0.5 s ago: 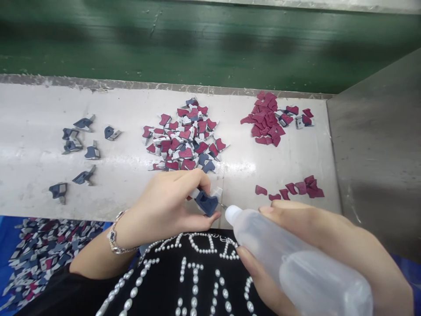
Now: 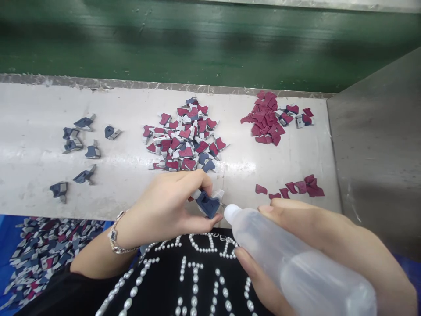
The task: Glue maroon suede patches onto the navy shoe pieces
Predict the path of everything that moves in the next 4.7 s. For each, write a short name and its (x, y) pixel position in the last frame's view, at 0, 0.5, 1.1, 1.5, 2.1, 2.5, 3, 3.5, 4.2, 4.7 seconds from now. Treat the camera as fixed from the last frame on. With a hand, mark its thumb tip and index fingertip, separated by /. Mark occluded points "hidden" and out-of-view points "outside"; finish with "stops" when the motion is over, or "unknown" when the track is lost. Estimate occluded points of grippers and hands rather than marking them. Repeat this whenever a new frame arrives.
navy and grey shoe piece: (209, 204) (194, 186) (202, 184) (203, 182) (209, 176) (208, 177) (204, 182) (213, 185) (210, 184) (210, 181)
maroon suede patch: (261, 189) (261, 189) (262, 189) (237, 195) (213, 182) (212, 180) (207, 187) (214, 189) (209, 192) (210, 187)
left hand: (215, 212)/(205, 197) (206, 199)/(195, 182) (208, 197)/(203, 182) (214, 194)/(201, 180) (210, 188)/(205, 174) (211, 186)/(210, 180) (207, 193)/(206, 183) (205, 195)/(209, 187) (209, 196)/(206, 190) (205, 194)/(203, 186)

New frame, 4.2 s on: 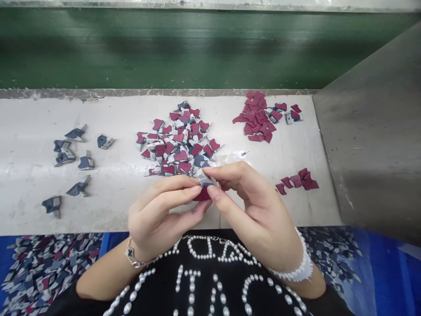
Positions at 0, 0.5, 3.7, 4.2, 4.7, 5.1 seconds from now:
translucent glue bottle: (234, 158) (234, 158) (229, 148) (229, 153) (233, 156) (245, 164)
navy and grey shoe piece: (204, 185) (204, 183) hidden hidden (169, 187) (169, 187)
maroon suede patch: (203, 193) (203, 189) hidden hidden (168, 186) (168, 186)
right hand: (211, 188)/(202, 173) (212, 191)/(199, 169) (221, 155)/(223, 148) (223, 158)/(224, 151) (224, 162)/(222, 154) (243, 173)/(239, 150)

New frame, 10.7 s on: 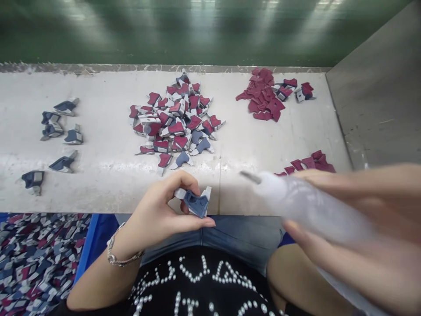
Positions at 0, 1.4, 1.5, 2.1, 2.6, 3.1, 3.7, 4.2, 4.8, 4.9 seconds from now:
navy and grey shoe piece: (195, 202) (206, 185) (205, 183) (207, 175) (208, 176) (210, 185) (208, 188) (214, 198) (219, 193) (217, 196)
maroon suede patch: hidden hidden hidden (218, 180) (211, 181) (211, 196) (207, 196) (215, 205) (219, 201) (217, 200)
left hand: (211, 218)/(196, 197) (212, 194)/(203, 183) (212, 192)/(202, 181) (208, 182)/(203, 176) (213, 186)/(207, 181) (213, 201)/(205, 192) (209, 201)/(200, 185) (218, 209)/(218, 192) (221, 205)/(223, 193) (219, 207)/(221, 194)

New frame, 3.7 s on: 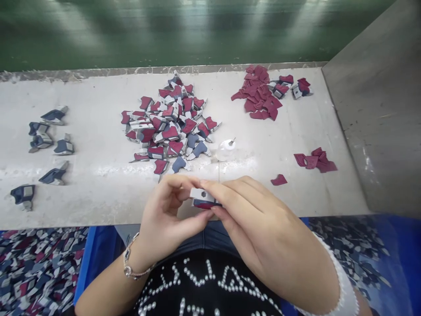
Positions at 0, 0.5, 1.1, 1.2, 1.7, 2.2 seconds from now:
navy and grey shoe piece: (205, 197) (212, 208) (217, 202) (215, 206) (213, 206) (200, 202)
maroon suede patch: (205, 206) (214, 216) (217, 211) (215, 211) (206, 210) (198, 209)
left hand: (208, 210)/(197, 195) (217, 219)/(216, 202) (220, 215)/(221, 201) (218, 216)/(219, 203) (217, 220)/(213, 208) (201, 203)/(196, 197)
right hand: (224, 209)/(199, 184) (236, 214)/(207, 205) (224, 211)/(208, 201) (225, 214)/(210, 209) (219, 213)/(211, 214) (216, 210)/(207, 194)

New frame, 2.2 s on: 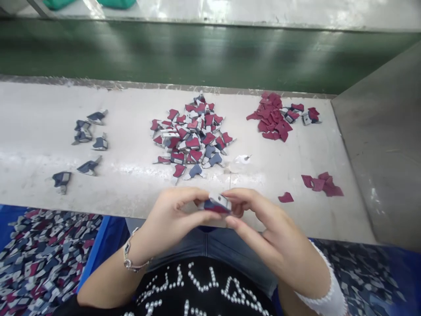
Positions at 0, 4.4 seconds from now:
navy and grey shoe piece: (89, 166) (216, 204)
left hand: (219, 205)/(213, 199) (220, 218)/(220, 184)

